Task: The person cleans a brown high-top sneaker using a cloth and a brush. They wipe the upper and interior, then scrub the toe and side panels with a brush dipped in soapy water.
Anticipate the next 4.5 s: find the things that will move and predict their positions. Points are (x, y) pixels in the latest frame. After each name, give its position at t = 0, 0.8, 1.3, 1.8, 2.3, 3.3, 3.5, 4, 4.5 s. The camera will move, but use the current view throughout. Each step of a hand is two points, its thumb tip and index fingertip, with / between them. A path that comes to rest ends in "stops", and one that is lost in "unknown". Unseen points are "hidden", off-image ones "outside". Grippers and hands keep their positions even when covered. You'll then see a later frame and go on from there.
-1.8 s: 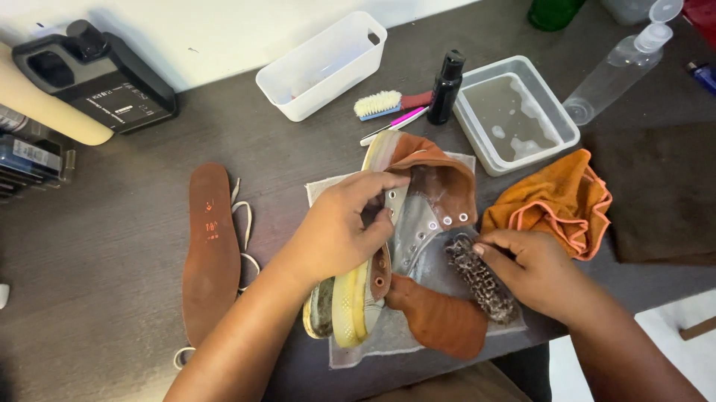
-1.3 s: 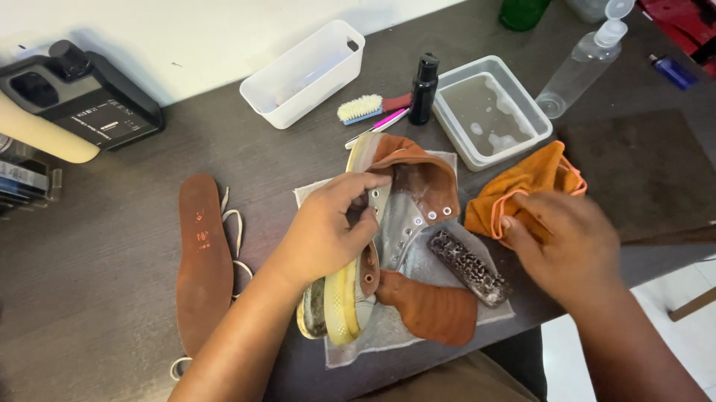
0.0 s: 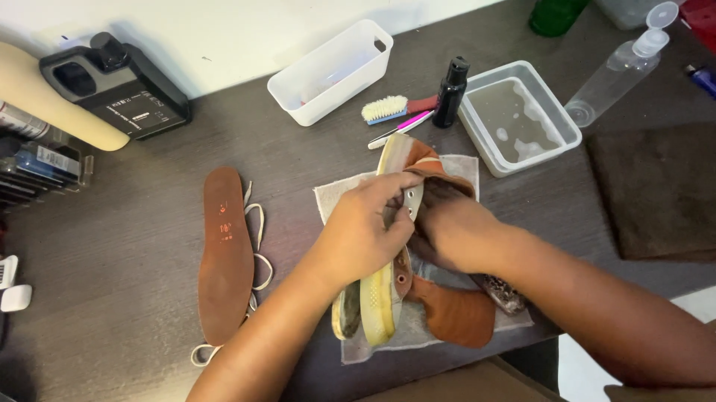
brown high-top sneaker: (401, 246) (408, 240) (409, 239) (401, 240) (399, 240) (405, 245) (403, 243) (398, 241) (400, 225)
orange cloth: (431, 170) hidden hidden (419, 256) (420, 206) (424, 268) (425, 253) (424, 209) (413, 247)
left hand: (407, 211)/(417, 182) (404, 206)/(411, 173) (405, 210)/(409, 177) (400, 209)/(404, 174) (400, 207)/(404, 176) (403, 213)/(408, 179) (401, 212)/(405, 175) (395, 202)/(403, 163) (410, 233)/(393, 162)
right hand: (405, 236)/(412, 215) (431, 258)/(431, 257) (433, 267)/(440, 267) (427, 262)/(431, 256) (423, 227)/(424, 195) (427, 279)/(442, 269) (426, 266)/(432, 256) (428, 214)/(419, 203) (408, 259)/(421, 244)

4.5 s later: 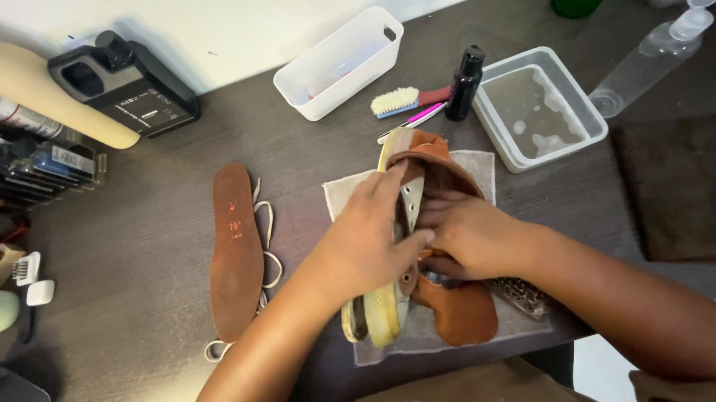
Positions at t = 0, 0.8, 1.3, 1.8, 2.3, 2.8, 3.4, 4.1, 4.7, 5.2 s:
brown high-top sneaker: (412, 229) (412, 237) (421, 240) (430, 223) stops
left hand: (422, 237)/(405, 163) (406, 322)/(361, 240) (406, 322)/(398, 226) (411, 334)/(443, 281) (402, 326)/(433, 301) (404, 328)/(419, 304) (399, 329)/(412, 304) (397, 320)/(408, 304) stops
right hand: (420, 262)/(433, 247) (429, 257)/(445, 250) (431, 252)/(426, 226) (442, 288)/(448, 294) (443, 292)/(426, 295) (461, 237)/(443, 236) (464, 226)/(445, 222) (464, 223)/(438, 214) (454, 251)/(433, 259) (437, 272)/(428, 277)

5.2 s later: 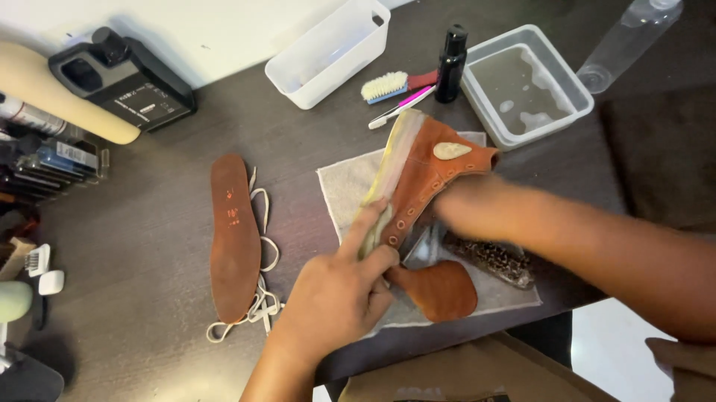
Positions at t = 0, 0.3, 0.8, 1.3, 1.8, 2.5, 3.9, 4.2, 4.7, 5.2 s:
brown high-top sneaker: (412, 197) (411, 200) (411, 200) (408, 199) (407, 200) (410, 202) (429, 195) (428, 192) (413, 194) (406, 198)
dark bristle shoe brush: (490, 259) (490, 259) (490, 259) (490, 259) (490, 259) (490, 259) (490, 259) (490, 259) (493, 273) (476, 235)
orange cloth: hidden hidden hidden hidden (413, 267) (413, 266) (582, 172) (572, 198) stops
left hand: (380, 285)/(389, 268) (379, 286)/(387, 273) (380, 281)/(388, 270) (378, 284)/(386, 272) (379, 286)/(378, 275) (375, 288)/(379, 277) (423, 271)/(400, 217) (409, 256)/(414, 250) (422, 261)/(415, 235) (391, 293)/(410, 235)
right hand: (428, 249)/(419, 254) (450, 238)/(423, 241) (434, 225)/(422, 234) (432, 244)/(421, 246) (425, 259)/(401, 267) (430, 260)/(409, 269) (583, 207)/(578, 166) (541, 243)/(543, 200) (501, 283)/(506, 242) (486, 230)/(490, 219)

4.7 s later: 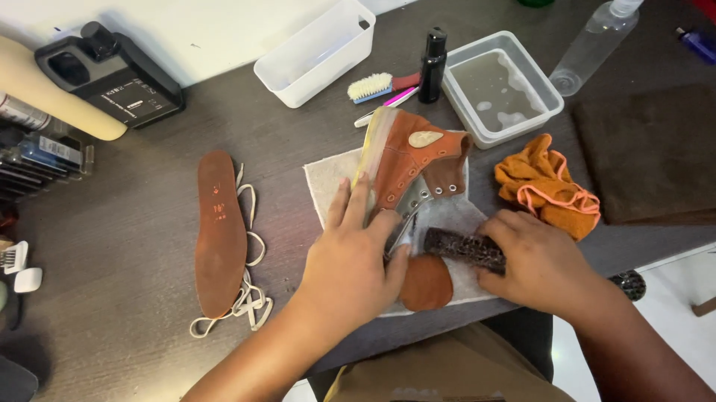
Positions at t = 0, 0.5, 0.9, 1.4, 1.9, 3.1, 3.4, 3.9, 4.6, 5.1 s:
dark bristle shoe brush: (464, 249) (449, 208) (429, 199) (401, 227) (407, 228) (423, 201) (431, 197) (407, 222) (437, 203) (393, 233)
left hand: (402, 248)/(396, 224) (372, 278)/(391, 224) (365, 283)/(387, 229) (378, 277)/(394, 235) (376, 278)/(398, 234) (368, 274)/(394, 232) (368, 273)/(394, 231) (359, 259)/(392, 231) (362, 259)/(394, 231) (361, 251)/(388, 226)
right hand: (480, 274)/(484, 235) (465, 222)/(468, 212) (472, 193)/(468, 169) (414, 246)/(399, 221) (427, 259)/(396, 242) (438, 225)/(417, 206) (445, 222)/(431, 203) (435, 251)/(410, 233) (446, 223)/(434, 215) (417, 256)/(393, 245)

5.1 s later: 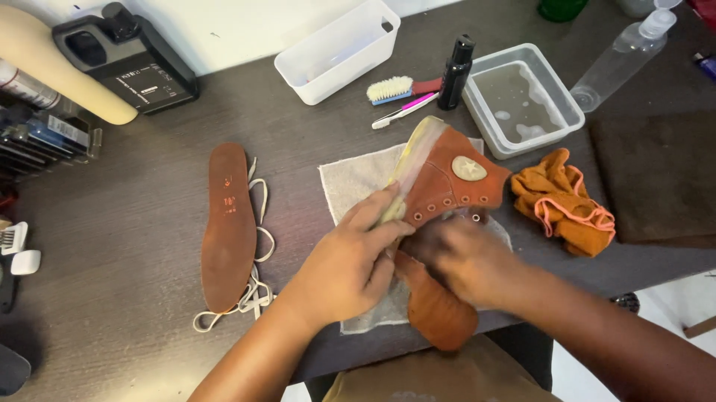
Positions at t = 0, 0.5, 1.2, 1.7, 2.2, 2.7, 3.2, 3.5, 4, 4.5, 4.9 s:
dark bristle shoe brush: (425, 239) (453, 212) (463, 211) (420, 240) (464, 210) (420, 238) (461, 208) (464, 209) (420, 237) (460, 208) (422, 237)
right hand: (431, 262)/(408, 250) (464, 231)/(442, 220) (470, 232)/(453, 217) (439, 272)/(442, 269) (468, 212)/(467, 214) (434, 264)/(407, 254) (466, 216)/(458, 212) (469, 218)/(458, 215) (435, 263)/(405, 249) (461, 223)/(461, 219) (437, 261)/(408, 240)

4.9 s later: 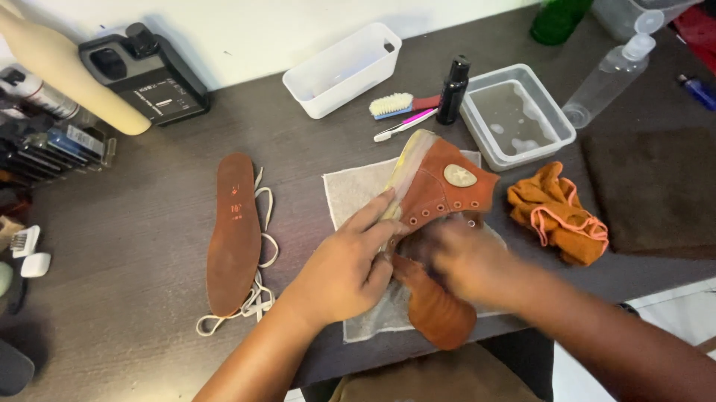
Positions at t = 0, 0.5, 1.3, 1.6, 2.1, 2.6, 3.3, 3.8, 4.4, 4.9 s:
dark bristle shoe brush: (421, 243) (449, 225) (429, 237) (436, 230) (454, 220) (415, 245) (414, 246) (452, 219) (461, 213) (416, 242)
right hand: (436, 268)/(408, 247) (461, 246)/(441, 231) (440, 257)/(409, 241) (445, 255)/(416, 234) (454, 237)/(440, 228) (432, 272)/(419, 263) (431, 275)/(411, 266) (454, 236)/(445, 226) (460, 225)/(448, 217) (436, 264)/(406, 253)

